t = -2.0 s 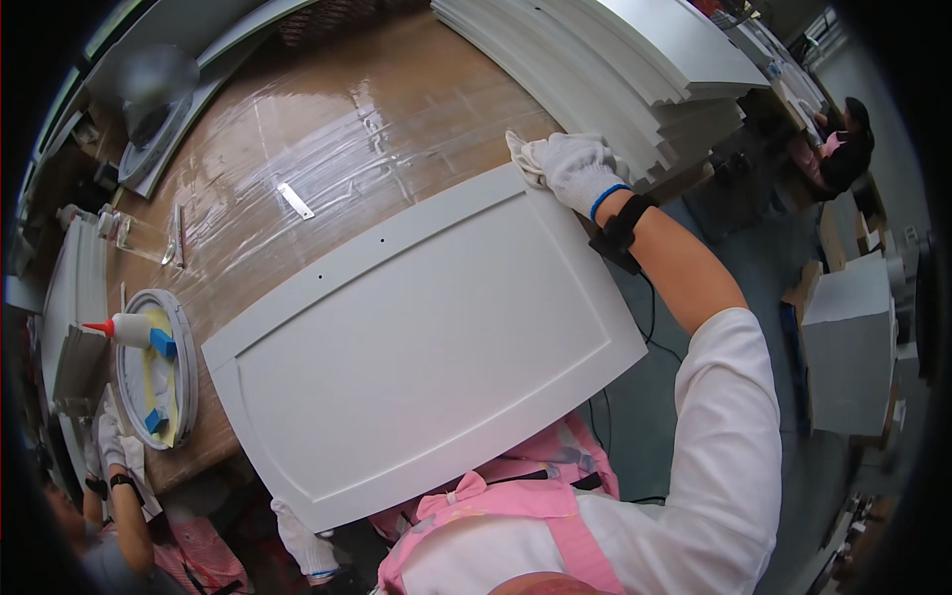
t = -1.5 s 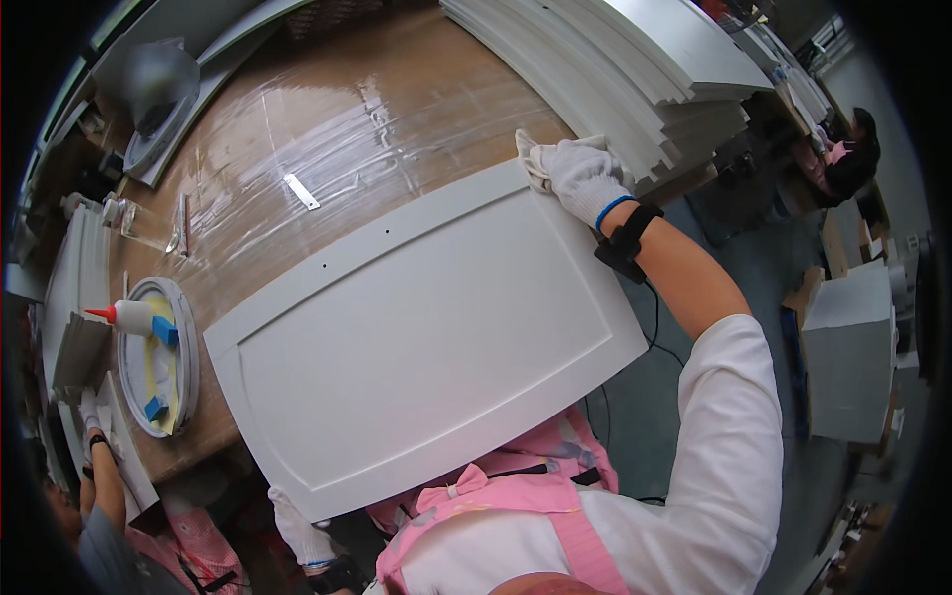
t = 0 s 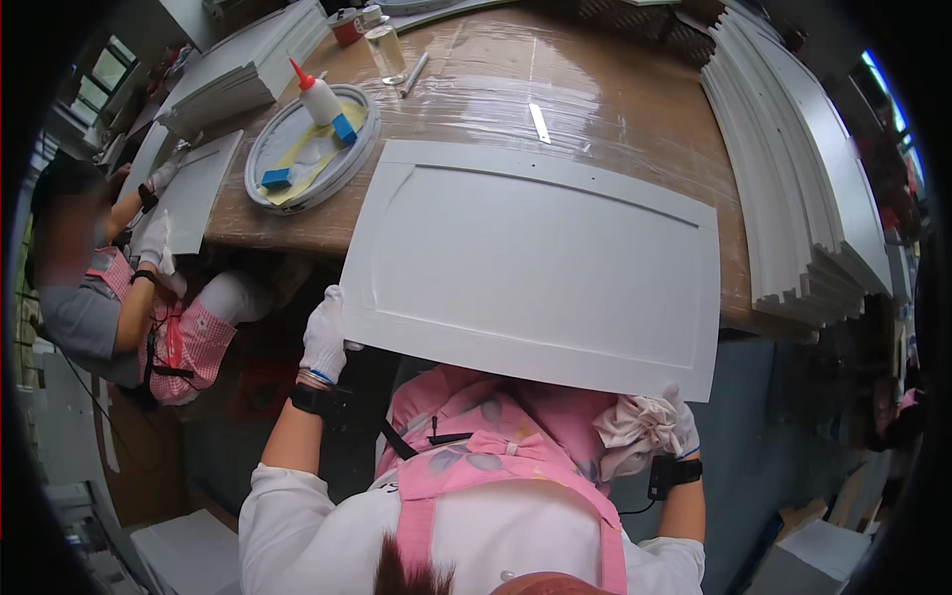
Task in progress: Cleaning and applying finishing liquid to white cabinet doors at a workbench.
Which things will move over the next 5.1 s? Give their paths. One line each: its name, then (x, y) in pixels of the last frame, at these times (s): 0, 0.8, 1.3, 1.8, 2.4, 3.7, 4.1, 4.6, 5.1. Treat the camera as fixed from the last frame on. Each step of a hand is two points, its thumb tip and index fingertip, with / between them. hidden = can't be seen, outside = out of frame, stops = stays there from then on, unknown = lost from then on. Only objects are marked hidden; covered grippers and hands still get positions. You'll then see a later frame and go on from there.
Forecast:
off-white wiping cloth: (632, 428) (664, 257) (367, 357) (616, 237) (618, 249) (667, 280) (677, 302) stops
clear plastic bottle: (384, 48) (384, 48) (384, 48) (384, 48) (364, 54) (544, 146) (598, 148) (614, 152) (603, 147)
left hand: (329, 287)/(350, 301) (341, 304)/(362, 300) (321, 302)/(367, 300) (308, 53)/(282, 56) (385, 56)/(352, 49) (529, 137)/(557, 124) (576, 138)/(595, 123) (592, 147)/(608, 130) (578, 151)/(603, 124)
right hand: (673, 376)/(637, 379) (684, 229)/(689, 217) (387, 359)/(356, 342) (629, 249)/(624, 217) (628, 267)/(625, 236) (683, 299)/(682, 264) (687, 331)/(689, 293) stops

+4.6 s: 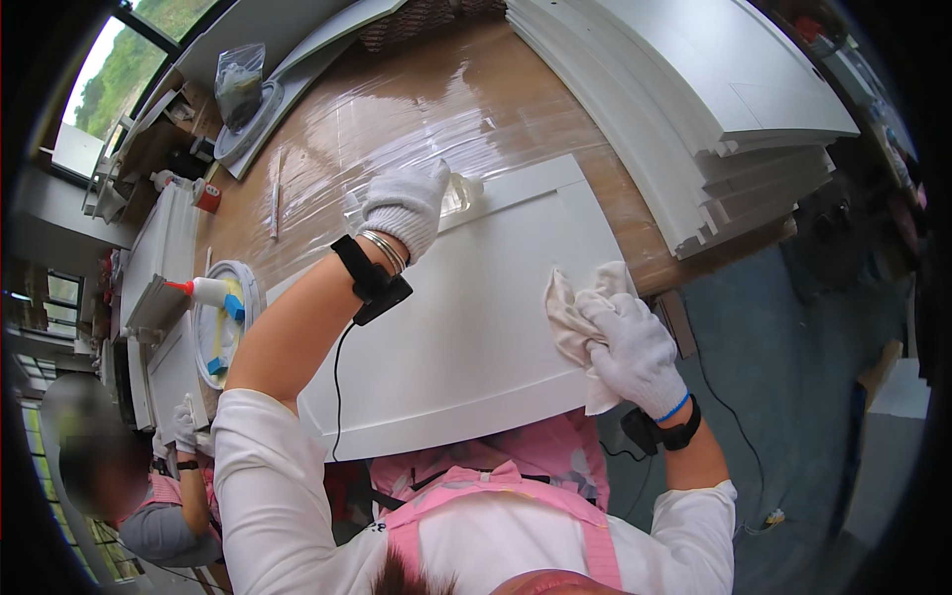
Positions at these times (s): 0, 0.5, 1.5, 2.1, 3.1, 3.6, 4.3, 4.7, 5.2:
white cabinet door: (451, 317) (451, 317) (451, 317) (448, 339) (449, 335) (443, 326) (457, 327) (453, 323) (460, 329)
off-white wiping cloth: (577, 320) (580, 321) (579, 295) (390, 253) (448, 210) (511, 174) (606, 212) (551, 186) (412, 285)
clear plastic bottle: (443, 196) (428, 200) (280, 207) stops
left hand: (418, 207)/(432, 172) (409, 219)/(421, 173) (285, 226)/(259, 211) (326, 424)/(293, 400) (320, 420)/(297, 400) (316, 413)/(294, 397) (315, 417)/(293, 399) (314, 416)/(294, 397) (320, 425)/(304, 401)
right hand: (602, 342)/(588, 302) (601, 341)/(590, 302) (591, 298)/(596, 276) (405, 241)/(415, 223) (464, 204)/(472, 190) (532, 175)/(539, 154) (612, 201)/(625, 188) (550, 187)/(553, 169) (407, 261)/(416, 255)

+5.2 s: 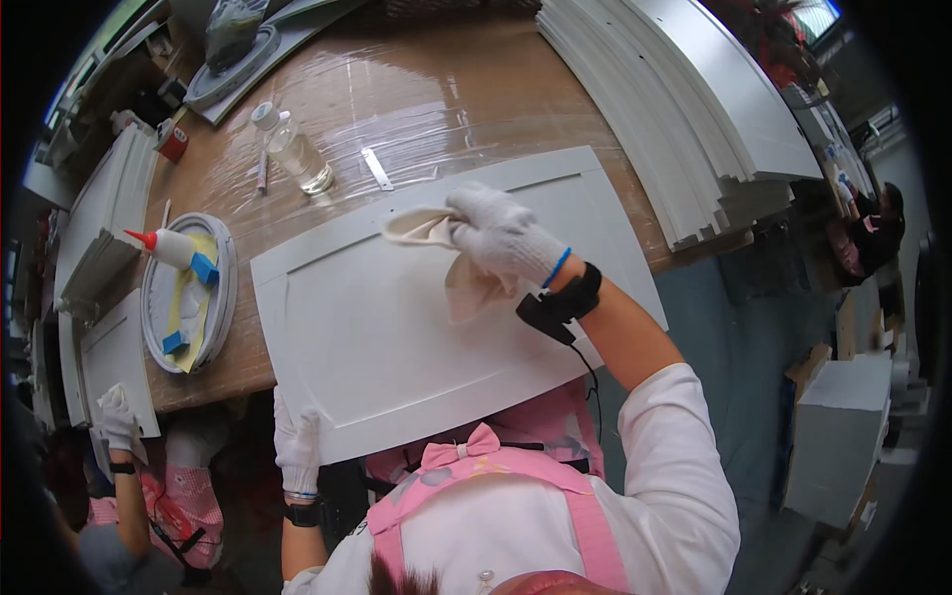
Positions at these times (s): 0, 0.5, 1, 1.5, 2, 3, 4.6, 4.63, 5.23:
white cabinet door: (454, 305) (474, 321) (456, 319) (460, 312) (472, 308) (476, 316) (529, 311) (532, 312) (521, 309)
off-white wiping cloth: (446, 250) (320, 263) (411, 225) (365, 250) (278, 355) (578, 192) (692, 380) (696, 383) (673, 374)
left hand: (309, 411)/(280, 385) (342, 419)/(309, 395) (345, 420)/(309, 393) (348, 418)/(316, 391) (342, 418)/(315, 392) (319, 428)/(331, 416) (255, 425)/(272, 408) stops
right hand: (448, 224)/(452, 220) (338, 261)/(337, 252) (401, 222)/(413, 209) (349, 239)/(357, 222) (297, 352)/(288, 341) (585, 219)/(587, 196) (692, 372)/(669, 352) (694, 378)/(672, 356) (689, 361)/(663, 348)

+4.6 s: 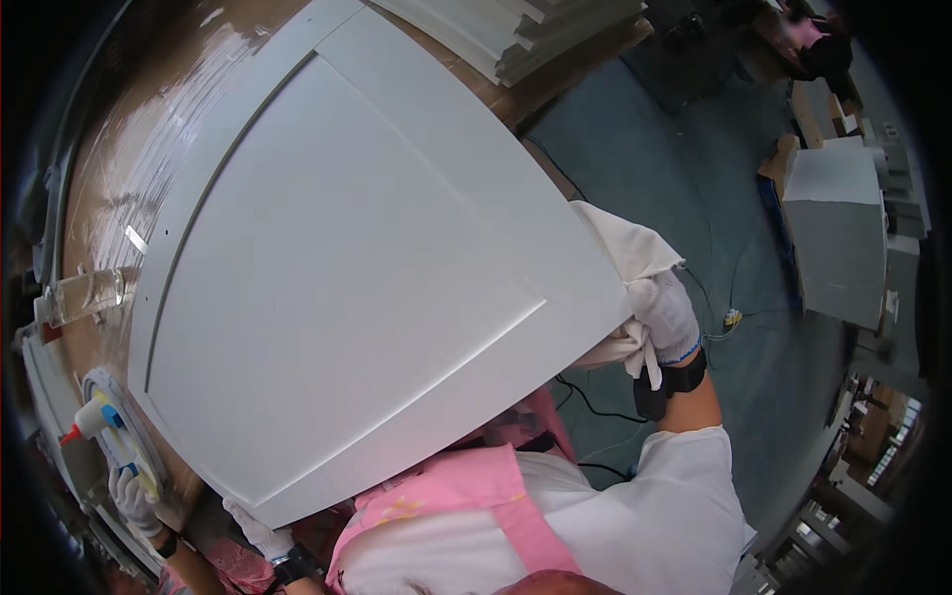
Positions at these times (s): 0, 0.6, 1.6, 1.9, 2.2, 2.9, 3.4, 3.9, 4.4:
white cabinet door: (350, 278) (339, 279) (257, 320) (269, 290) (246, 339) (216, 392) (194, 408) (215, 364) (238, 343)
off-white wiping cloth: (632, 283) (592, 272) (479, 127) (278, 454) (322, 358) (298, 484) (235, 403) (219, 425) (249, 313)
left hand: (226, 505)/(234, 478) (228, 505)/(231, 479) (227, 480)/(232, 451) (223, 486)/(241, 441) (237, 506)/(252, 463) (253, 521)/(266, 468) (247, 510)/(268, 462) (261, 491)/(277, 465) (260, 492)/(274, 469)
right hand: (622, 282)/(580, 245) (610, 249)/(567, 232) (472, 135)/(486, 102) (307, 531)/(289, 530) (299, 315)/(279, 266) (305, 520)/(288, 522) (243, 391)/(221, 374) (241, 460)/(215, 460) (178, 284)/(165, 237)

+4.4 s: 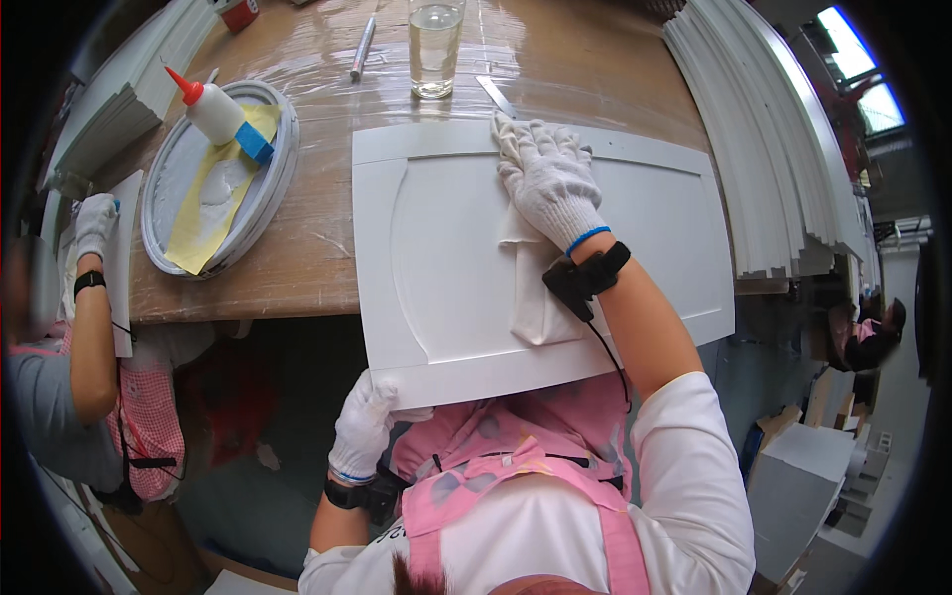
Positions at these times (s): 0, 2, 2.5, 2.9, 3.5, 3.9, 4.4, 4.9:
white cabinet door: (543, 260) (503, 276) (475, 271) (470, 270) (468, 272) (467, 272) (466, 271) (471, 278)
off-white wiping cloth: (528, 245) (559, 80) stops
blue sponge block: (254, 143) (273, 124) (257, 141) (236, 152) (227, 165) (229, 166) (241, 162) (243, 161)
left hand: (384, 383)/(406, 372) (405, 373)/(433, 363) (413, 372)/(438, 360) stops
right hand: (505, 164)/(525, 127) (268, 144)/(301, 113) (266, 133)/(261, 114) (242, 149)/(224, 124) (232, 161)/(209, 149) (233, 160)/(209, 151) (252, 155)/(226, 142) (244, 154)/(221, 143)

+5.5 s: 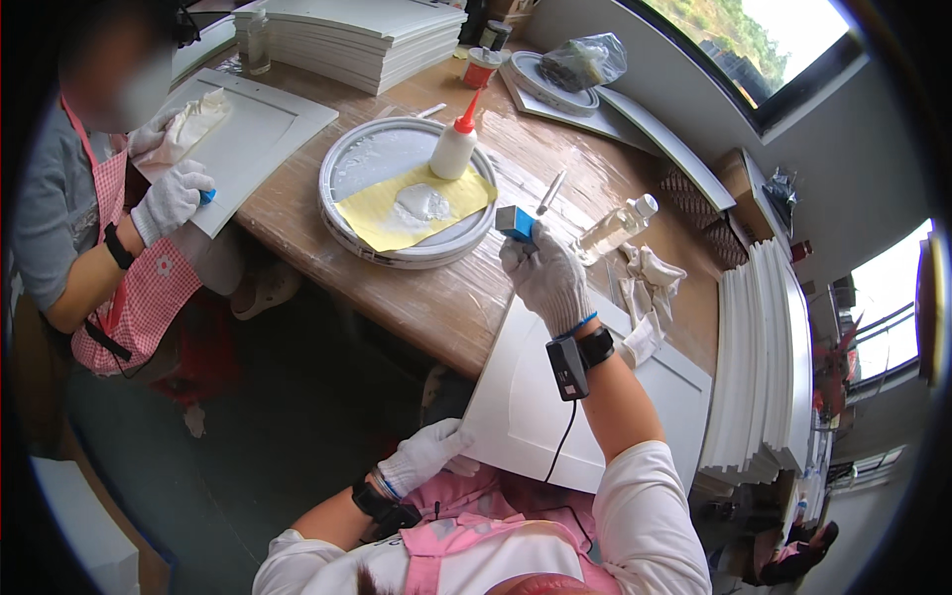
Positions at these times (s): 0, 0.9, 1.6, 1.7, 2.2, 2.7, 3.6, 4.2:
white cabinet door: (580, 399) (644, 442) (681, 482) stops
blue sponge block: (516, 225) (764, 544) (790, 429) (785, 433) hidden hidden hidden (779, 497)
left hand: (473, 434)/(480, 440) (548, 471)/(548, 446) (610, 588)/(623, 588) outside outside outside/(645, 594) (628, 584)/(653, 584) outside
right hand: (537, 223)/(519, 220) (761, 559)/(769, 532) (786, 449)/(787, 433) (783, 449)/(783, 432) (801, 503)/(803, 498) (784, 541)/(787, 537) (767, 521)/(770, 519) (772, 509)/(774, 504)

